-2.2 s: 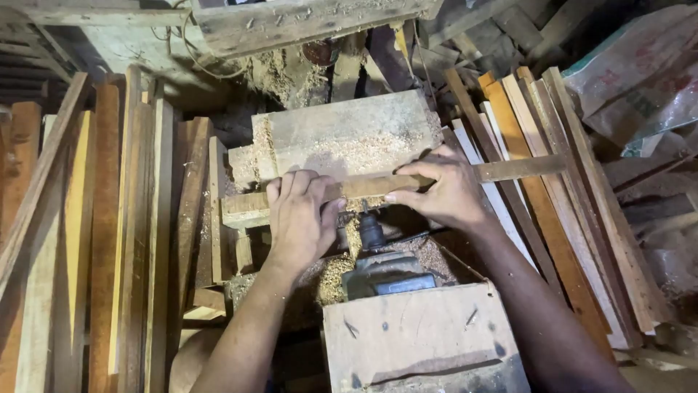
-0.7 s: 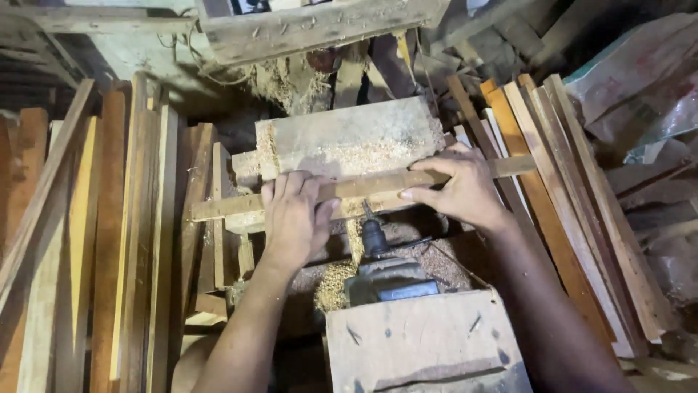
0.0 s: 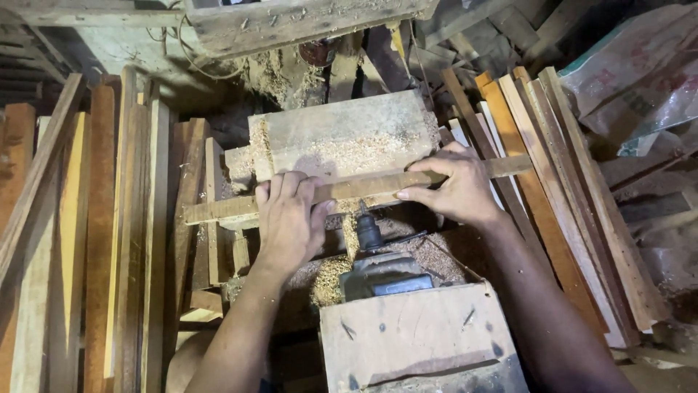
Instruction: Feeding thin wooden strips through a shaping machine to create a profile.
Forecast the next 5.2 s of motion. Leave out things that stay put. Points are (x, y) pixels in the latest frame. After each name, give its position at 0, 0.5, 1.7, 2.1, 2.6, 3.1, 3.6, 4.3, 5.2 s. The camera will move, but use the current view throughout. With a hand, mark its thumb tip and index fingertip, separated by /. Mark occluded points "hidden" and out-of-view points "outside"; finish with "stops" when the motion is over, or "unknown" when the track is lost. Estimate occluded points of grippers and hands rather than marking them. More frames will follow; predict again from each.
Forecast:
tan wooden strip with holes: (358, 189) (340, 186) (325, 190) (325, 188) (306, 193) (304, 187) (287, 193) (269, 194) (251, 197)
left hand: (328, 205)/(319, 188) (333, 204)/(325, 182) (317, 202)/(309, 185) (317, 203)/(308, 184) (327, 204)/(320, 183) (333, 201)/(332, 180) stops
right hand: (405, 195)/(414, 174) (389, 192)/(396, 171) (405, 193)/(414, 172) (402, 187)/(410, 166) (401, 191)/(411, 170) (398, 189)/(408, 169) (384, 192)/(394, 172) (393, 191)/(399, 166) (378, 194)/(384, 173)

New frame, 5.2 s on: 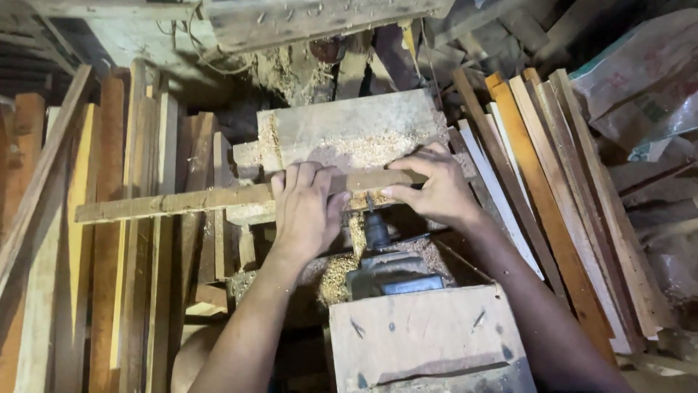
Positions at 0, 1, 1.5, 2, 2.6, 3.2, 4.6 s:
tan wooden strip with holes: (260, 193) (243, 197) (232, 195) (223, 199) (211, 199) (203, 202) (203, 195)
left hand: (344, 201)/(335, 178) (345, 200)/(337, 178) (337, 196)/(332, 175) (344, 196)/(339, 177) (349, 198)/(343, 176) (347, 199)/(340, 179) (332, 189)/(323, 163)
right hand: (386, 193)/(393, 172) (398, 190)/(401, 168) (398, 179)/(401, 157) (393, 191)/(396, 170) (388, 193)/(385, 171) (387, 194)/(388, 172) (392, 180)/(382, 158)

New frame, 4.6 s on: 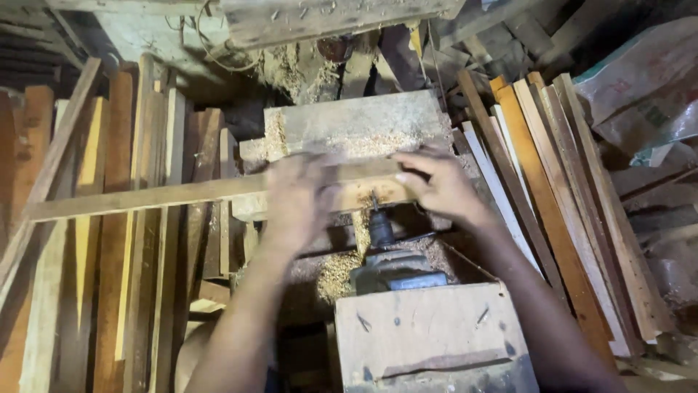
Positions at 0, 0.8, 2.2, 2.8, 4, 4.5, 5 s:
tan wooden strip with holes: (216, 190) (506, 179) (602, 225) stops
orange-brown wooden strip: (145, 240) (145, 240) (70, 253) (28, 291) (448, 177) (469, 172) (478, 171)
left hand: (340, 187)/(331, 161) (505, 192)/(507, 182) (151, 332)/(132, 344) (172, 332)/(140, 350) (318, 197)/(322, 178) (338, 193)/(338, 178) (342, 194)/(350, 177)
right hand: (399, 179)/(390, 157) (589, 283)/(601, 262) (178, 294)/(156, 270) (122, 332)/(88, 295) (445, 182)/(441, 163) (417, 186)/(420, 162) (427, 183)/(430, 164)

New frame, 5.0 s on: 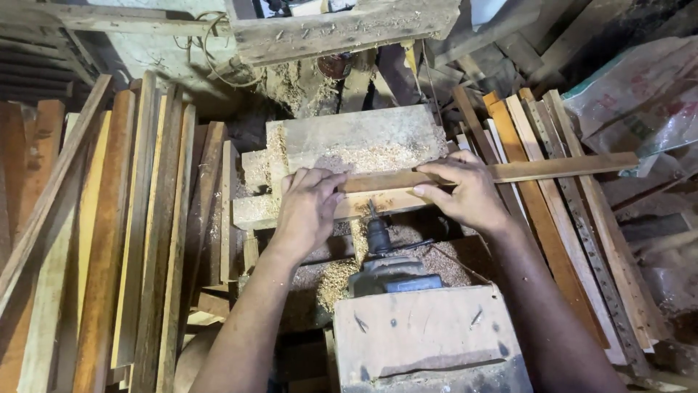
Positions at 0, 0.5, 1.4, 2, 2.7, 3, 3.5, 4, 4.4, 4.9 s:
orange-brown wooden strip: (467, 175) (469, 175) (474, 181) (469, 182) (449, 184) (449, 185) (454, 176) (458, 177) (464, 177) (467, 178)
left hand: (338, 199)/(346, 184) (339, 197)/(346, 182) (339, 200)/(345, 188) (339, 205)/(341, 183) (318, 212)/(318, 193) (318, 212)/(319, 196) (324, 202)/(327, 185) (329, 206)/(332, 188) (335, 206)/(340, 187) (340, 208)/(344, 190)
right hand: (420, 189)/(422, 171) (424, 188)/(424, 173) (424, 197)/(425, 179) (413, 197)/(415, 179) (403, 201)/(409, 181) (403, 202)/(410, 183) (412, 192)/(413, 174) (419, 194)/(420, 176) (429, 198)/(433, 175) (432, 199)/(436, 177)

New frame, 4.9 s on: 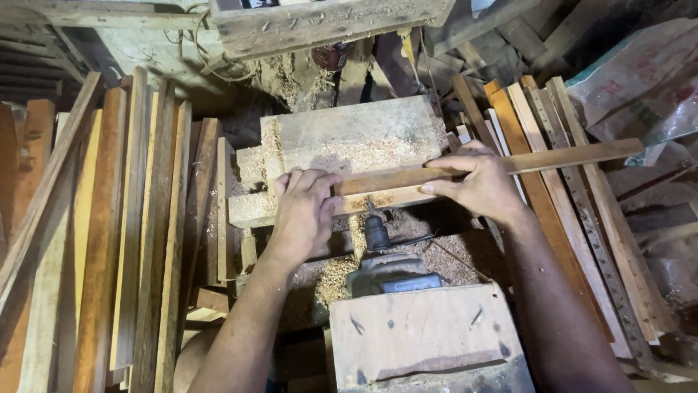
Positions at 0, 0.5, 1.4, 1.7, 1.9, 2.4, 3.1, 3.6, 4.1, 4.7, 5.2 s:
orange-brown wooden strip: (467, 169) (466, 171) (467, 174) (467, 175) (464, 175) (477, 163) (482, 169) (480, 167) (439, 169) (433, 176) (438, 172)
left hand: (337, 202)/(340, 184) (338, 205)/(341, 188) (328, 202)/(329, 183) (330, 204)/(330, 184) (329, 205)/(330, 189) (350, 199)/(354, 180) (354, 200)/(357, 184) (345, 196)/(347, 176) (343, 198)/(341, 178) (328, 201)/(328, 184) (332, 199)/(334, 178)
right hand: (431, 192)/(435, 168) (430, 194)/(434, 171) (415, 195)/(421, 175) (413, 195)/(420, 175) (415, 197)/(422, 177) (406, 190)/(412, 168) (409, 193)/(417, 173) (408, 190)/(415, 166) (420, 188)/(425, 164) (419, 193)/(427, 172) (422, 189)/(430, 165)

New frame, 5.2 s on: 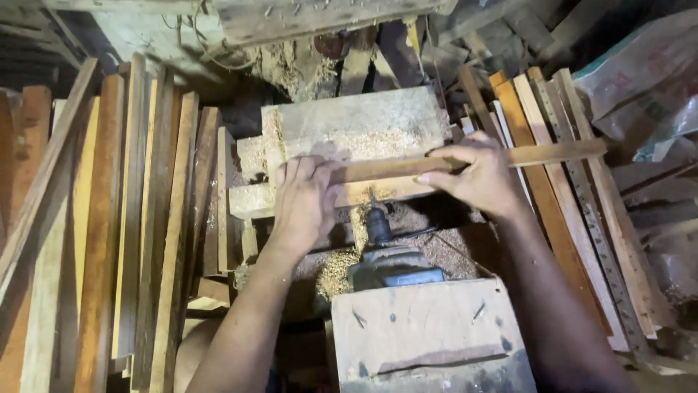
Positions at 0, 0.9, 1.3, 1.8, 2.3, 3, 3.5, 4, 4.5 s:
orange-brown wooden strip: (442, 165) (433, 163) (423, 170) (422, 176) (406, 172) (387, 171) (387, 173) (388, 175) (371, 176)
left hand: (333, 191)/(335, 170) (323, 188)/(325, 168) (343, 195)/(337, 174) (341, 201)/(335, 180) (349, 195)/(339, 176) (332, 193)/(323, 173) (331, 194)/(324, 177) (329, 196)/(325, 179) (339, 194)/(332, 175)
right hand: (425, 182)/(434, 159) (429, 183)/(434, 153) (428, 184)/(435, 162) (428, 190)/(436, 170) (409, 187)/(418, 166) (426, 186)/(433, 161) (427, 186)/(435, 162) (428, 188)/(437, 165) (410, 188)/(418, 166)

